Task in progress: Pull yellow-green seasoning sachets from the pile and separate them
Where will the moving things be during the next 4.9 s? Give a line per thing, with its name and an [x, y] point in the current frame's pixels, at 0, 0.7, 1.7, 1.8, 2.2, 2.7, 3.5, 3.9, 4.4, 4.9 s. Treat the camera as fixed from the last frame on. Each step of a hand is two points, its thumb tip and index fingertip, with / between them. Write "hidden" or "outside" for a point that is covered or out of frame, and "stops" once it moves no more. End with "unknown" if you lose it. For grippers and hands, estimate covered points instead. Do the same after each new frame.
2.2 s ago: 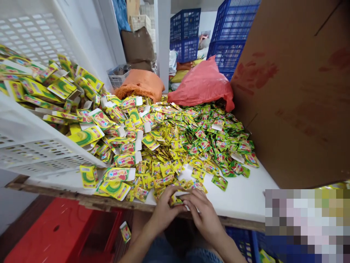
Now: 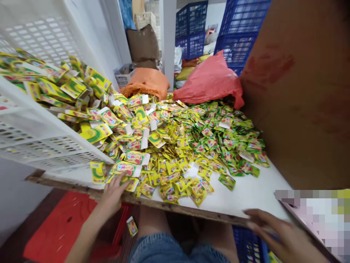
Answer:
small yellow-green carton: [125, 183] [165, 197] [180, 211] [178, 213] [183, 220] [185, 215] [186, 199] [182, 199] [180, 200] [183, 203]
green and yellow seasoning sachets: [227, 181] [227, 186] [195, 185] [196, 186] [188, 195] [187, 200] hidden hidden hidden hidden
left hand: [118, 193]/[133, 180] [166, 191]/[163, 179] [185, 204]/[183, 195] [186, 204]/[184, 197] [201, 217]/[196, 198] [199, 219]/[194, 191] [189, 206]/[181, 186] [175, 204]/[178, 198] [175, 203]/[177, 196] [177, 205]/[182, 201]

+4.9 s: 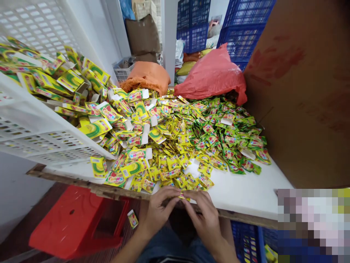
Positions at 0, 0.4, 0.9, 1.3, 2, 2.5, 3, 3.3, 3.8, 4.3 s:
small yellow-green carton: [135, 168] [135, 168] [128, 166] [156, 187] [175, 205] [185, 204] [192, 198] [192, 204] [190, 200] [188, 194]
yellow and green seasoning sachets: hidden hidden [205, 181] [209, 180] [237, 187] [229, 176] [217, 176] [197, 188] [191, 192] hidden
left hand: [177, 200]/[182, 196] [177, 203]/[181, 196] [135, 168]/[137, 162] [161, 184]/[163, 178] [176, 200]/[179, 191] [187, 199]/[185, 191] [202, 202]/[199, 203] [204, 207]/[198, 205] [201, 208]/[199, 201] [184, 198]/[182, 189]

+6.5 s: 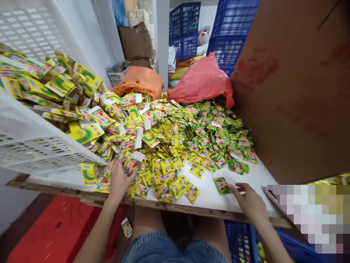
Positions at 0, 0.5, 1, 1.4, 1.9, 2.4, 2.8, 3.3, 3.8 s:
small yellow-green carton: [133, 163] [140, 178] [167, 191] [172, 206] [171, 206] [172, 204] [177, 194] [176, 194] [170, 198]
green and yellow seasoning sachets: [222, 186] [198, 170] [201, 177] [177, 190] [174, 191] [175, 190] hidden hidden hidden
left hand: [136, 169]/[127, 159] [152, 177]/[151, 175] [176, 193]/[174, 193] [186, 205]/[183, 201] [186, 206]/[182, 203] [185, 204]/[184, 202] [186, 205]/[188, 193] [185, 201]/[186, 192] [172, 204]/[165, 194]
right hand: [229, 186]/[234, 187] [198, 170]/[199, 172] [201, 173]/[198, 170] [182, 188]/[177, 188] [183, 193]/[174, 190] [182, 188]/[176, 179] [178, 196]/[175, 199] [180, 196]/[177, 196] [181, 203]/[178, 197]

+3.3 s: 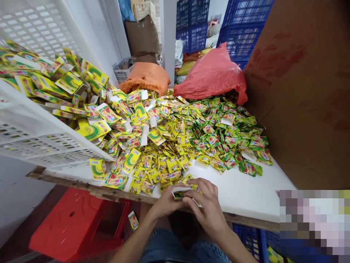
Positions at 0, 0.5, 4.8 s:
left hand: [192, 201]/[193, 191] [178, 203]/[171, 193] unknown
right hand: [186, 196]/[183, 195] [188, 202]/[185, 196] [116, 218]/[117, 200]

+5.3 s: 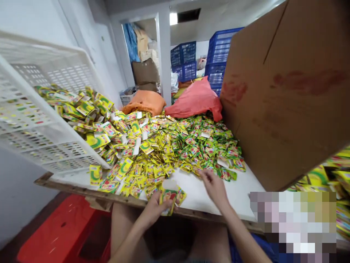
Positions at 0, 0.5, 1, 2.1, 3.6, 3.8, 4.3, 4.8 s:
small yellow-green carton: [168, 199] [175, 184] [162, 181] [175, 194] [167, 193] [170, 190] [170, 194] [169, 195]
green and yellow seasoning sachets: [198, 173] [206, 171] [192, 186] [192, 180] [167, 189] hidden hidden hidden
left hand: [173, 200]/[175, 197] [179, 181]/[180, 179] [166, 179]/[168, 179] [182, 195]/[183, 197] [176, 201]/[177, 190] [174, 200]/[171, 183] [168, 201]/[169, 195] [166, 202]/[168, 194]
right hand: [200, 174]/[198, 177] [205, 168]/[210, 170] [191, 182]/[192, 185] [189, 179]/[189, 180] [175, 194]/[171, 189] [175, 193]/[172, 192] [176, 198]/[171, 193] [175, 202]/[170, 194]

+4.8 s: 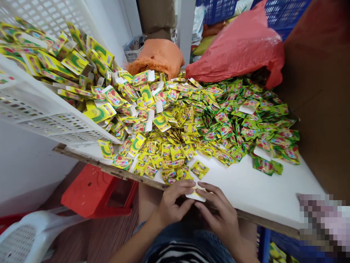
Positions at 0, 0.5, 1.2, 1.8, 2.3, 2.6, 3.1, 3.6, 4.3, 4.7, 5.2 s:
small yellow-green carton: hidden hidden hidden [167, 149] [169, 180] [170, 179] [176, 180] [194, 178] [198, 192] [200, 199] [200, 197]
yellow and green seasoning sachets: [200, 169] [200, 169] [200, 169] [200, 169] [201, 169] [242, 153] [244, 170] [241, 177] [224, 177] [213, 180] [207, 182]
left hand: [191, 201]/[196, 194] [192, 199]/[196, 196] [174, 170]/[177, 164] [159, 177]/[152, 160] [179, 183]/[179, 175] [180, 181]/[177, 173] [188, 184]/[184, 175] [208, 187]/[205, 180] [218, 194]/[212, 185] [221, 207]/[215, 191] [218, 207]/[214, 195]
right hand: [202, 202]/[197, 193] [203, 201]/[199, 195] [246, 204]/[240, 196] [170, 150]/[175, 164] [204, 168]/[208, 166] [244, 153]/[244, 150] [249, 167]/[244, 171] [243, 178]/[239, 176] [230, 176]/[227, 164] [216, 181]/[211, 172] [210, 181]/[202, 178]

